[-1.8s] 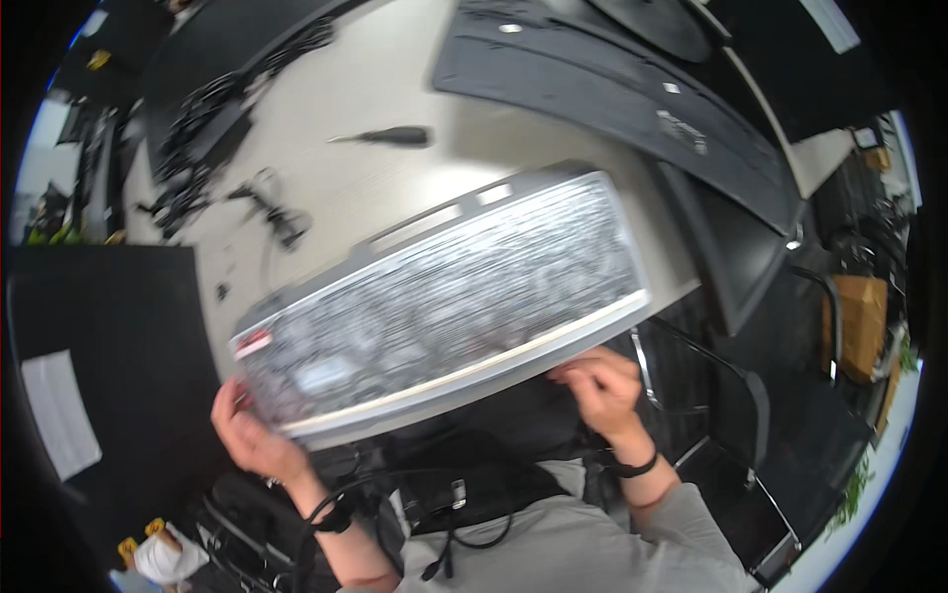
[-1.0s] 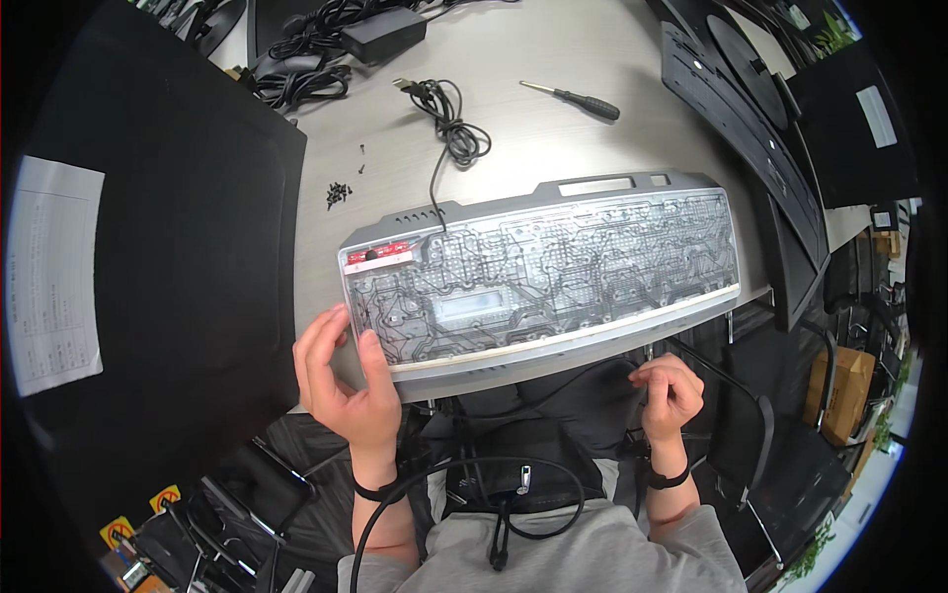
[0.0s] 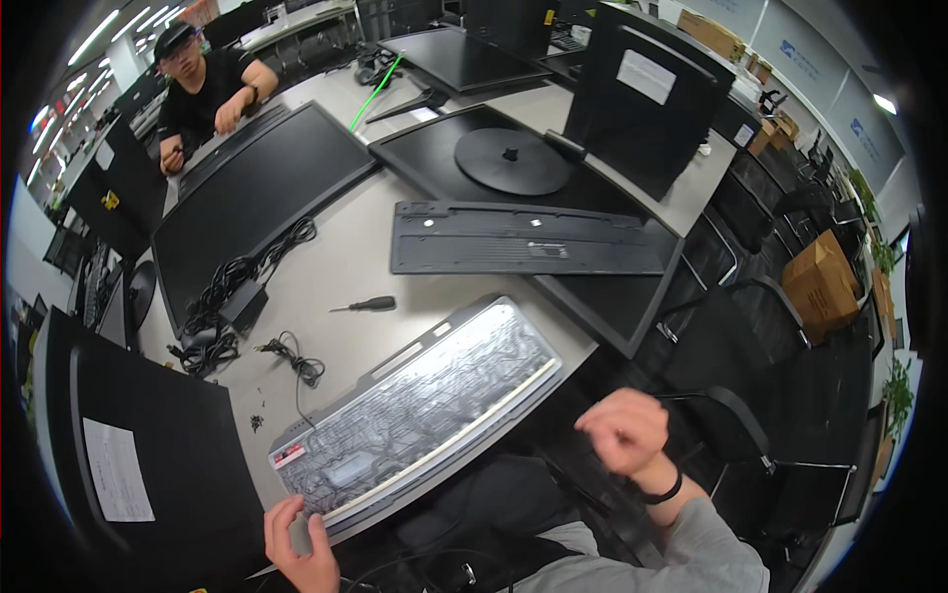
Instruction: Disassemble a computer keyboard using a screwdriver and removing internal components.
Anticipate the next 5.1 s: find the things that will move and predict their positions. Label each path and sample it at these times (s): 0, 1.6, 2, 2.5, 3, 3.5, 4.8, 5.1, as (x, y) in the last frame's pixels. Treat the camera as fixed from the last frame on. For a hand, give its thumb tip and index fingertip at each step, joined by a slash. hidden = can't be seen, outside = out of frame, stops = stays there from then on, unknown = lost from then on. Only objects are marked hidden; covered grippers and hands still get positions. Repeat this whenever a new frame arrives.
black keyboard back cover: (533, 242) (507, 258) (454, 316) (388, 424) (403, 429) stops
left hand: (313, 516)/(298, 501) (352, 288)/(343, 283) (257, 407)/(270, 373) (283, 540)/(263, 500) (321, 529)/(290, 499) (340, 519)/(295, 496) (357, 525)/(293, 450) (354, 524)/(292, 449)
right hand: (586, 422)/(586, 425) (657, 214)/(632, 220) (625, 220)/(606, 221) (540, 295)/(521, 275) (524, 331)/(519, 303) (526, 331)/(524, 299) (532, 400)/(466, 332) (535, 398)/(466, 333)

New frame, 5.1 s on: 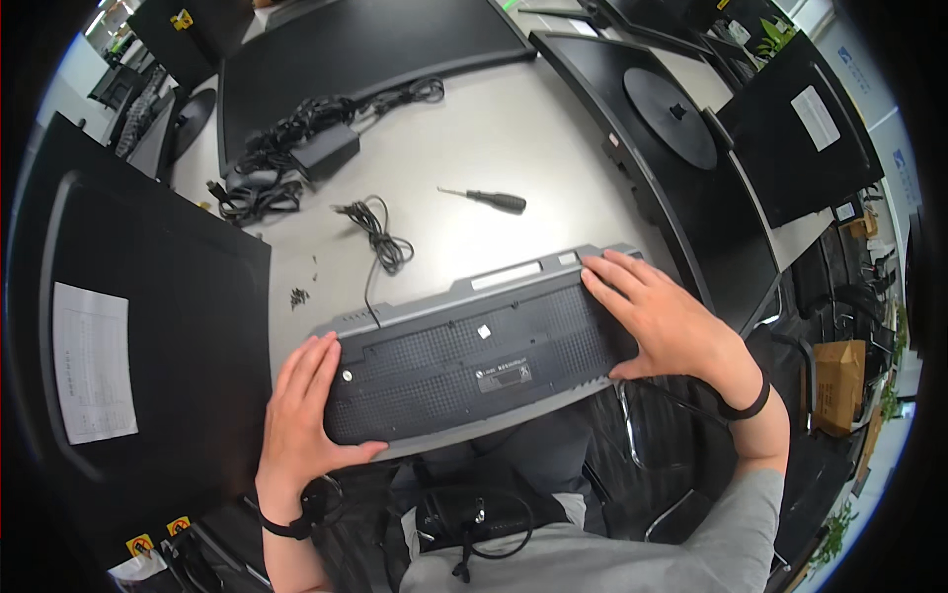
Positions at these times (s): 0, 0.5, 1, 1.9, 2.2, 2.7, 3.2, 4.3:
left hand: (377, 443)/(335, 341) (364, 447)/(329, 343) (361, 449)/(320, 342) (356, 447)/(322, 339) (367, 451)/(321, 339) (354, 443)/(319, 338) (371, 457)/(321, 332) (362, 440)/(333, 334)

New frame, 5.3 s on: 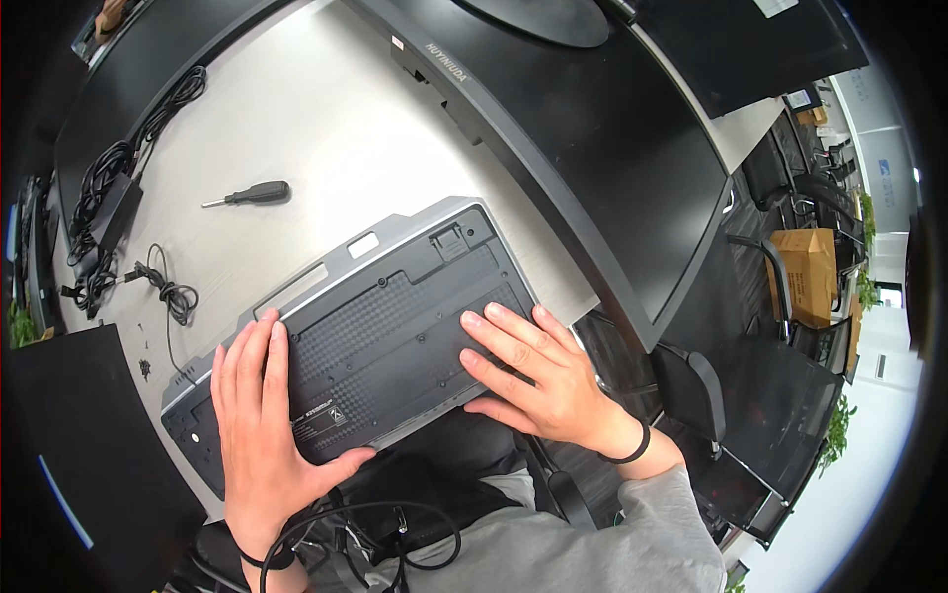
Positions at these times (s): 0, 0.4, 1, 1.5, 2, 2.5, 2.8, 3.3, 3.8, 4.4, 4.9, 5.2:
left hand: (357, 449)/(278, 324) (370, 451)/(279, 327) (372, 455)/(279, 320) (355, 444)/(285, 325) (340, 450)/(282, 318) (339, 437)/(288, 318) (355, 437)/(293, 318) (374, 454)/(288, 320) (376, 460)/(291, 325) (381, 416)/(303, 324) (405, 394)/(330, 312) (410, 387)/(336, 310)
right hand: (473, 405)/(462, 353) (473, 402)/(468, 342) (468, 397)/(463, 336) (480, 388)/(526, 301) (514, 345)/(542, 284) (511, 345)/(535, 292) (495, 368)/(503, 331) (477, 388)/(469, 355) (481, 394)/(468, 359) (473, 385)/(466, 347) (485, 403)/(481, 346) (374, 398)/(322, 332)

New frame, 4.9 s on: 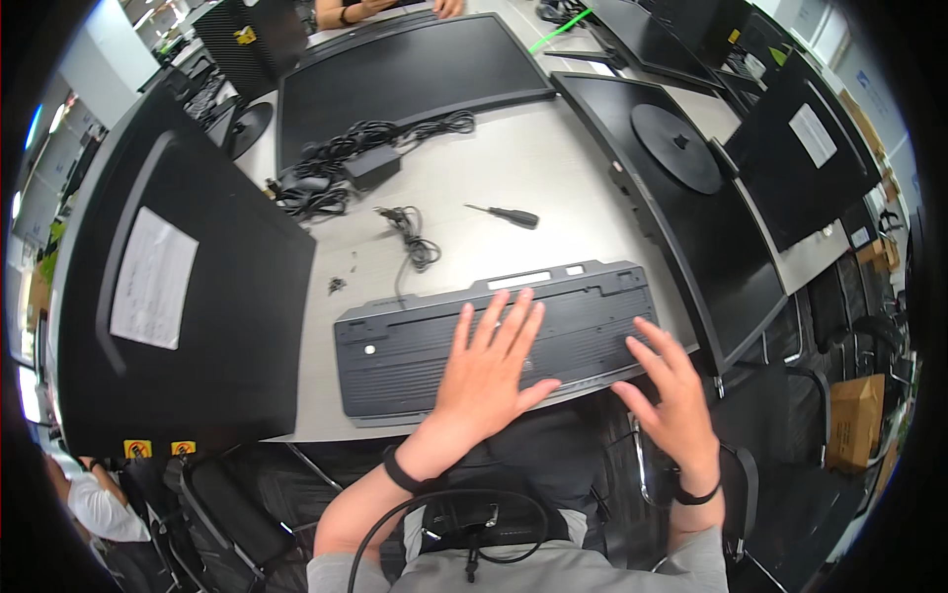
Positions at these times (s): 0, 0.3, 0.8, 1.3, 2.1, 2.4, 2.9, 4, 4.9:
black-handled screwdriver: (505, 213) (505, 213) (511, 216) (564, 215) (548, 295) (544, 296) (525, 296) hidden hidden
left hand: (553, 383)/(535, 305) (559, 378)/(538, 305) (566, 376)/(544, 301) (435, 383)/(415, 343) (551, 371)/(510, 303) stops
right hand: (616, 391)/(630, 342) (583, 336)/(580, 283) (522, 229)/(526, 220) (570, 230)/(570, 218) (554, 300)/(562, 287) (550, 303)/(558, 290) (544, 300)/(546, 285) (528, 297)/(548, 275) (529, 296)/(545, 277)

